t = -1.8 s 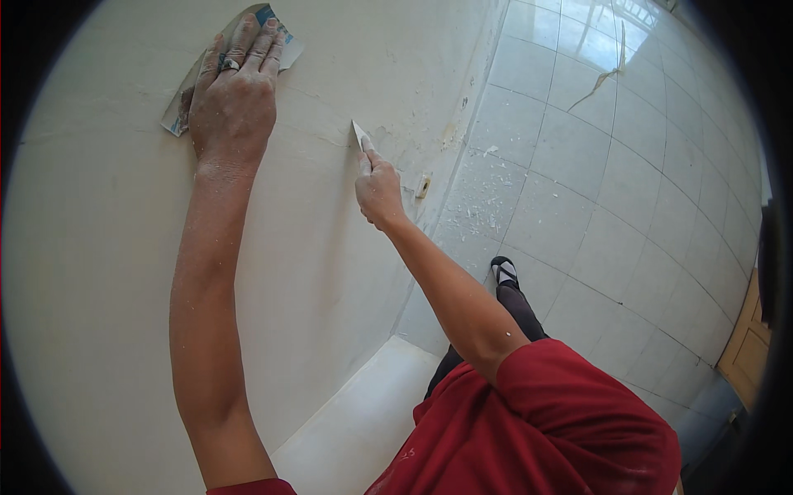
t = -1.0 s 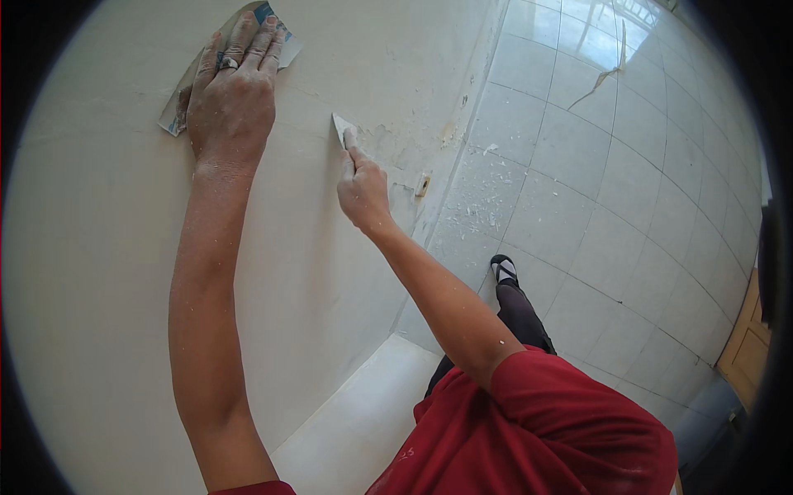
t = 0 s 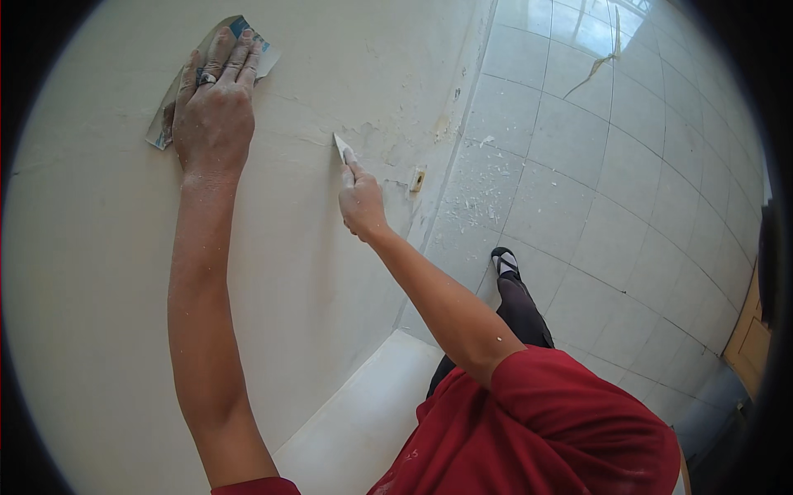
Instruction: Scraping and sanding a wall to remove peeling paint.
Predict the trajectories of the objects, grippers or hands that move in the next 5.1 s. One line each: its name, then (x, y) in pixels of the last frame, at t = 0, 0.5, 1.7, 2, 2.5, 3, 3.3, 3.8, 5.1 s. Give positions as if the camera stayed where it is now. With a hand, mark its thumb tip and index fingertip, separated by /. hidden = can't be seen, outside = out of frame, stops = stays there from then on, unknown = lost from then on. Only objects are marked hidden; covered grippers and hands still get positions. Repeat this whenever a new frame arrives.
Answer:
sandpaper sheet with blue print: (208, 77) (226, 78) (255, 80) (251, 86) (243, 92) (255, 87) (250, 98) (247, 105) hidden
metal paint scraper: (346, 155) (321, 202) (363, 163) (343, 182) (344, 153) (323, 170) (331, 154) (322, 157) (345, 133)
left hand: (237, 73)/(255, 39) (244, 84)/(272, 47) (272, 99)/(300, 64) (277, 100)/(300, 69) (272, 101)/(295, 68) (280, 104)/(300, 70) (276, 111)/(292, 77) (283, 111)/(291, 77) unknown
right hand: (343, 171)/(346, 152) (324, 209)/(328, 181) (352, 190)/(356, 172) (346, 195)/(348, 170) (344, 176)/(346, 154) (332, 179)/(338, 147) (331, 174)/(334, 156) (329, 167)/(335, 146) (343, 147)/(351, 116)

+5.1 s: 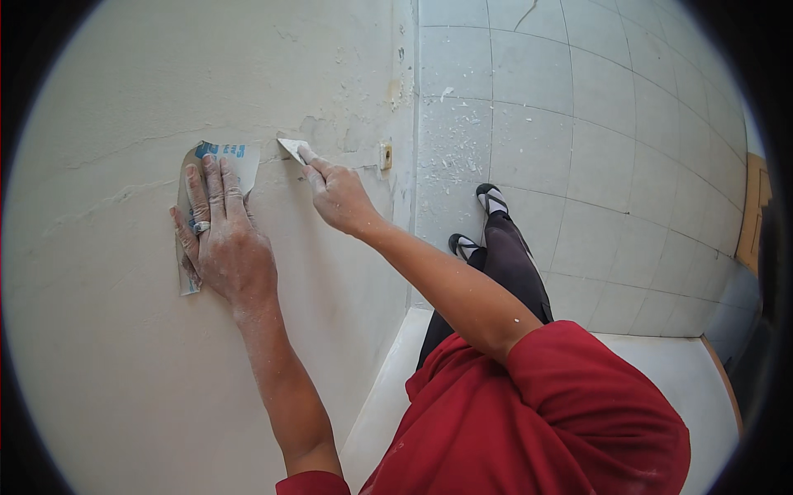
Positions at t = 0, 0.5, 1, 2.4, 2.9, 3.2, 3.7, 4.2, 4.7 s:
sandpaper sheet with blue print: hidden (214, 204) (215, 209) (200, 211) (122, 275) (129, 271) (134, 265) (140, 249) (134, 277)
metal paint scraper: (300, 153) (309, 132) (312, 135) (252, 132) (243, 60) (222, 126) (242, 124) (295, 66) (309, 61)
right hand: (303, 166)/(300, 136) (311, 153)/(312, 130) (313, 156)/(312, 140) (265, 141)/(261, 114) (247, 85)/(248, 69) (234, 126)/(233, 100) (253, 132)/(252, 104) (297, 73)/(301, 68) (312, 70)/(312, 67)

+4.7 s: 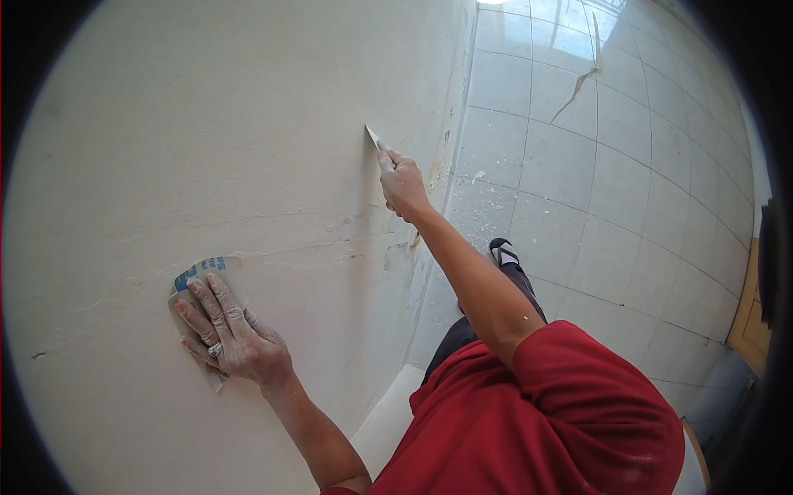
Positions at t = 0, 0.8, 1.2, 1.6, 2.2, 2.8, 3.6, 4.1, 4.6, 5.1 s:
sandpaper sheet with blue print: (207, 314) (197, 315) (198, 309) (201, 310) (203, 311) (203, 308) (204, 310) (202, 315) (222, 302) (394, 298)
metal paint scraper: (379, 146) (370, 152) (388, 131) (372, 150) (371, 150) (392, 134) (395, 163) (384, 184) (521, 187) (646, 259)
left hand: (234, 309)/(209, 278) (228, 306)/(198, 275) (231, 304)/(201, 274) (230, 304)/(201, 275) (230, 303)/(204, 274) (233, 303)/(203, 274) (231, 309)/(198, 285) (230, 313)/(194, 289) (238, 289)/(218, 260) (385, 324)/(383, 319)
right hand: (382, 158)/(379, 150) (373, 161)/(373, 155) (385, 145)/(381, 139) (377, 159)/(375, 155) (376, 159)/(372, 149) (390, 147)/(387, 141) (393, 170)/(385, 175) (383, 189)/(377, 192) (525, 193)/(525, 194) (615, 264)/(613, 259)

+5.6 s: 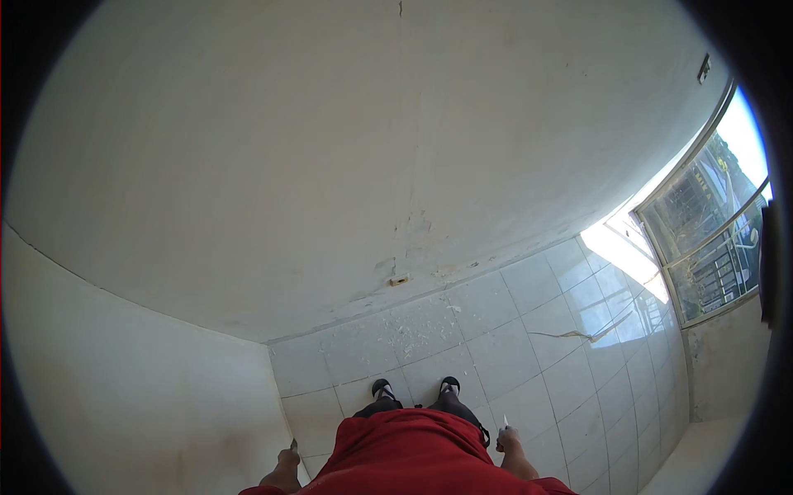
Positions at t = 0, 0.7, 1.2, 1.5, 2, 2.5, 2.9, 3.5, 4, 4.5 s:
sandpaper sheet with blue print: (294, 445) (277, 362) (242, 181) (326, 76) (325, 80) (331, 81) (329, 80) (330, 63) (277, 88) (275, 93)
metal paint scraper: (506, 423) (470, 166) (463, 105) (458, 104) (435, 108) (439, 114) (415, 111) (470, 87) (445, 55) (407, 68)
left hand: (296, 450)/(294, 439) (289, 366)/(276, 360) (261, 196)/(243, 167) (345, 87)/(340, 53) (347, 81)/(332, 55) (361, 82)/(344, 54) (355, 82)/(340, 54) (356, 65)/(335, 38) (300, 91)/(270, 71) (303, 96)/(278, 74)
right hand: (500, 428)/(499, 430) (480, 193)/(474, 162) (473, 128)/(460, 101) (481, 118)/(457, 102) (474, 122)/(441, 106) (477, 127)/(445, 109) (459, 127)/(427, 110) (479, 109)/(463, 82) (455, 80)/(436, 51) (441, 90)/(418, 69)

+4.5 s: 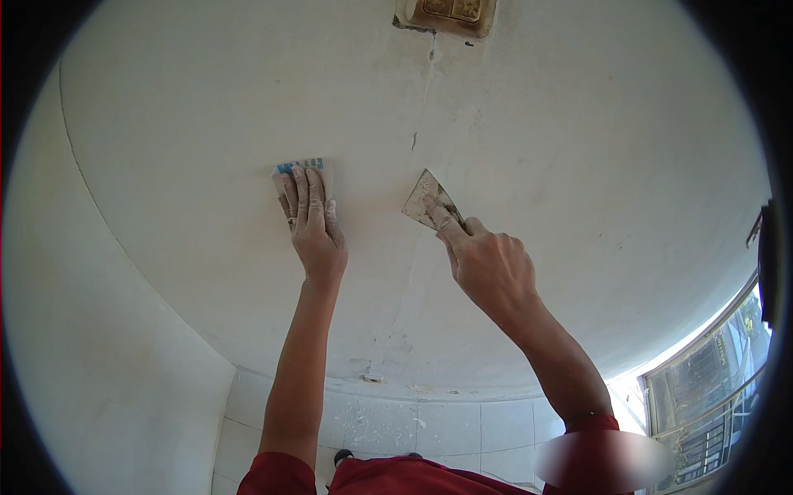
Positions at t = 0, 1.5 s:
metal paint scraper: (432, 205) (405, 191)
right hand: (456, 240)/(443, 210) (438, 226)/(431, 213)

